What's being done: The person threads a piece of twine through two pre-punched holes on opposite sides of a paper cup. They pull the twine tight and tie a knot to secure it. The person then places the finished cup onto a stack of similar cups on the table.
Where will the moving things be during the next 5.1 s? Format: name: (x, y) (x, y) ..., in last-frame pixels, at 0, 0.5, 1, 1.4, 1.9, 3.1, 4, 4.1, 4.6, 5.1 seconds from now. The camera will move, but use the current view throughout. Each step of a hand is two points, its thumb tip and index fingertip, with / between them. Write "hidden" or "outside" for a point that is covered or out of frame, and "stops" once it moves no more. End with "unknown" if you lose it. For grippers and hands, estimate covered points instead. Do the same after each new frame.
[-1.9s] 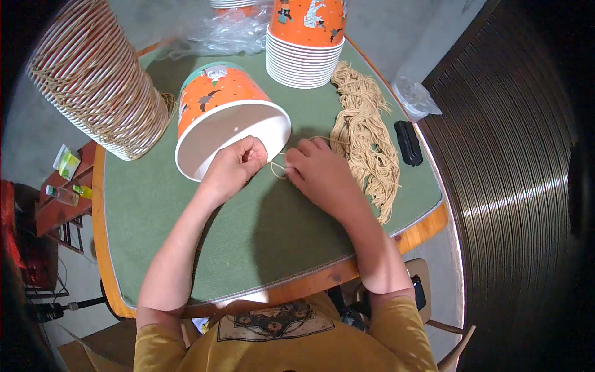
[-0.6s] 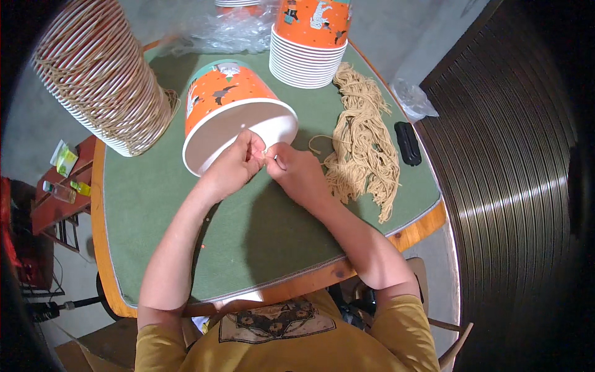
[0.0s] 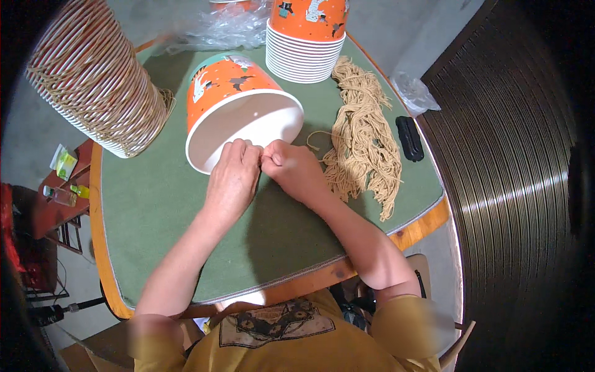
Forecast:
orange printed paper cup: (240, 113) (229, 114) (234, 113) (236, 111) (236, 109) (233, 109) (225, 111) (225, 110) stops
piece of tan twine: (265, 153) (260, 157) (258, 157) (258, 158) (258, 156) (257, 160) (260, 164) (260, 165) stops
left hand: (254, 164)/(255, 155) (251, 156)/(244, 154) (245, 159)/(245, 153) (245, 166)/(247, 158) (250, 161)/(248, 157) (246, 169)/(245, 159) (242, 165)/(241, 160) (242, 164)/(240, 161) stops
right hand: (265, 158)/(271, 159) (263, 156)/(265, 153) (263, 155)/(262, 157) (260, 155)/(263, 158) (260, 155)/(262, 157) (262, 156)/(260, 158) (265, 166)/(269, 160) (266, 167)/(271, 161) stops

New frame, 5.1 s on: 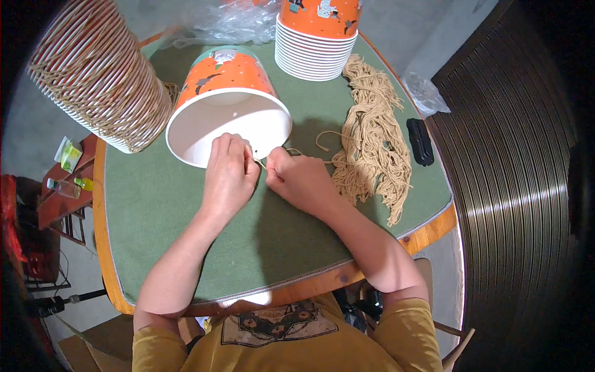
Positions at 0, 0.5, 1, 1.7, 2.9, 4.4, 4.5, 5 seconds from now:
orange printed paper cup: (228, 107) (221, 106) (229, 98) (224, 93) (227, 98) (228, 96) stops
piece of tan twine: (266, 168) (268, 161) (280, 156) (279, 154) (269, 130) (273, 126) stops
left hand: (246, 160)/(243, 155) (248, 162)/(249, 136) (239, 150)/(236, 136) (241, 134)/(237, 137) (235, 121)/(225, 132) (249, 110)/(228, 121) (249, 109)/(230, 115) (258, 113)/(242, 110)
right hand: (272, 170)/(278, 164) (273, 165)/(277, 161) (278, 132)/(284, 123) (274, 135)/(280, 125) (263, 135)/(266, 120) (244, 126)/(246, 133) (244, 126)/(245, 133) (246, 123)/(250, 131)

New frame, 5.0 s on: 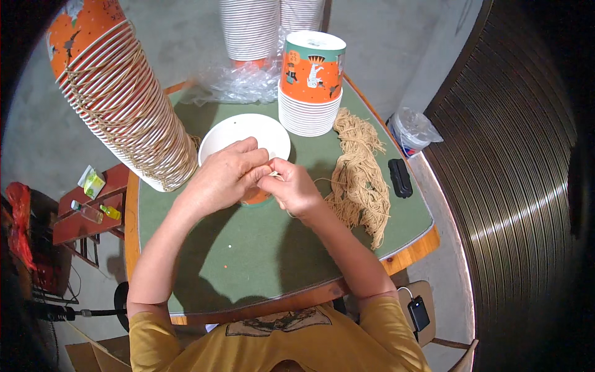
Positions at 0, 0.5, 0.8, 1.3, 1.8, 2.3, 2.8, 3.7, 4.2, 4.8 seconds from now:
piece of tan twine: (277, 177) (261, 178) (260, 181) (256, 179) (254, 181) (258, 182) (271, 184) (274, 179) (257, 190) (256, 189)
left hand: (266, 172)/(255, 169) (248, 180)/(242, 181) (250, 182)/(242, 184) (248, 179)/(241, 182) (239, 175)/(235, 182) (250, 179)/(243, 185) (247, 173)/(240, 182) (244, 180)/(238, 179) (233, 188)/(238, 178) (242, 189)/(238, 186)
right hand: (258, 177)/(260, 182) (257, 174)/(260, 178) (257, 175)/(259, 179) (257, 173)/(258, 178) (257, 175)/(257, 180) (257, 173)/(255, 178) (257, 183)/(256, 183) (266, 180)/(270, 170) (267, 196)/(264, 191) (262, 191)/(263, 191)

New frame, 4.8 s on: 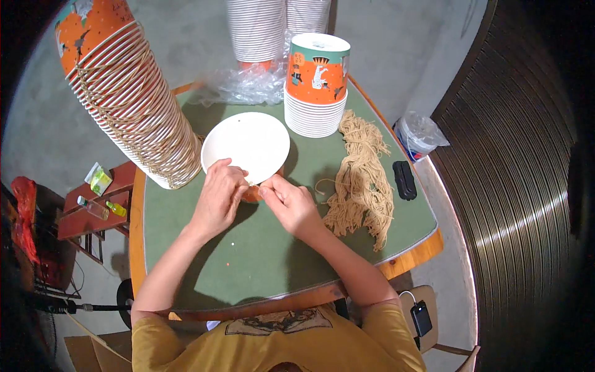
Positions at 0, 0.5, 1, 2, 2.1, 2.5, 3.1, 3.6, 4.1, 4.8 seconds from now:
orange printed paper cup: (246, 155) (246, 155) (247, 154) (240, 149) (236, 148) (232, 149) (232, 149) (232, 149) (240, 146) (240, 180)
piece of tan twine: (260, 188) (255, 196) (257, 186) (261, 194) (260, 201) (258, 200) (252, 205) (270, 163) (271, 147) (281, 174)
left hand: (246, 187)/(242, 184) (248, 190)/(249, 185) (241, 191)/(243, 177) (229, 182)/(232, 170) (215, 180)/(218, 169) (214, 341)/(213, 334) (230, 371)/(240, 369) (292, 202)/(292, 188) (229, 178)/(235, 166) (222, 192)/(228, 181)
right hand: (266, 189)/(267, 190) (262, 199)/(265, 202) (264, 189)/(266, 193) (275, 202)/(275, 207) (276, 210)/(276, 220) (271, 209)/(271, 220) (265, 213)/(266, 223) (289, 164)/(283, 178) (297, 152)/(290, 166) (301, 178)/(287, 193)

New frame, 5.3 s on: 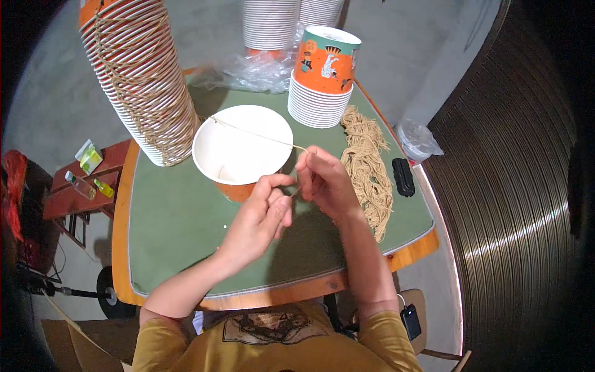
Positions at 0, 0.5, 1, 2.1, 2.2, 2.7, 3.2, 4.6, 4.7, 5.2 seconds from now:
orange printed paper cup: (244, 153) (244, 153) (242, 144) (249, 161) (248, 162) (242, 136) (241, 135) (233, 130) stops
piece of tan twine: (292, 145) (291, 155) (293, 146) hidden hidden (278, 128) (246, 132) stops
left hand: (288, 203)/(291, 187) (247, 217)/(253, 203) (269, 175)/(267, 155) (209, 125)/(216, 126) (205, 126)/(213, 127) (205, 116)/(210, 117) (227, 131)/(231, 126) (243, 138)/(242, 133) stops
right hand: (312, 152)/(298, 166) (296, 156)/(299, 153) (293, 168)/(291, 165) (304, 94)/(288, 103) (303, 93)/(286, 103) (294, 101)/(285, 113) (255, 138)/(261, 143) stops

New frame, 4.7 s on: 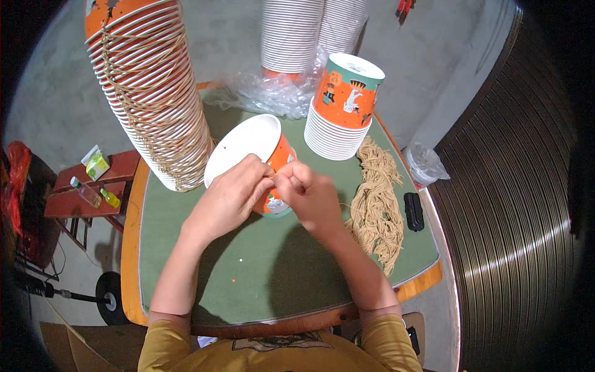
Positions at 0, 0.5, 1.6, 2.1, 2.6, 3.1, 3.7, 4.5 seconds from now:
orange printed paper cup: (255, 167) (253, 167) (254, 169) (254, 170) (250, 171) (243, 183) (235, 177) (245, 187)
piece of tan twine: (274, 175) (272, 175) (272, 173) (272, 175) (287, 158) (285, 166) (285, 198) (281, 198)
left hand: (268, 182)/(265, 178) (264, 180)/(261, 175) (264, 181)/(263, 163) (259, 172)/(267, 170) (260, 176)/(261, 184) (269, 186)/(267, 193) (263, 182)/(258, 192) (288, 201)/(286, 193)
right hand: (277, 177)/(284, 183) (275, 178)/(282, 182) (274, 179)/(283, 177) (273, 182)/(284, 181) (267, 191)/(277, 183) (279, 186)/(286, 193) (289, 173)/(294, 186) (283, 191)/(280, 201)

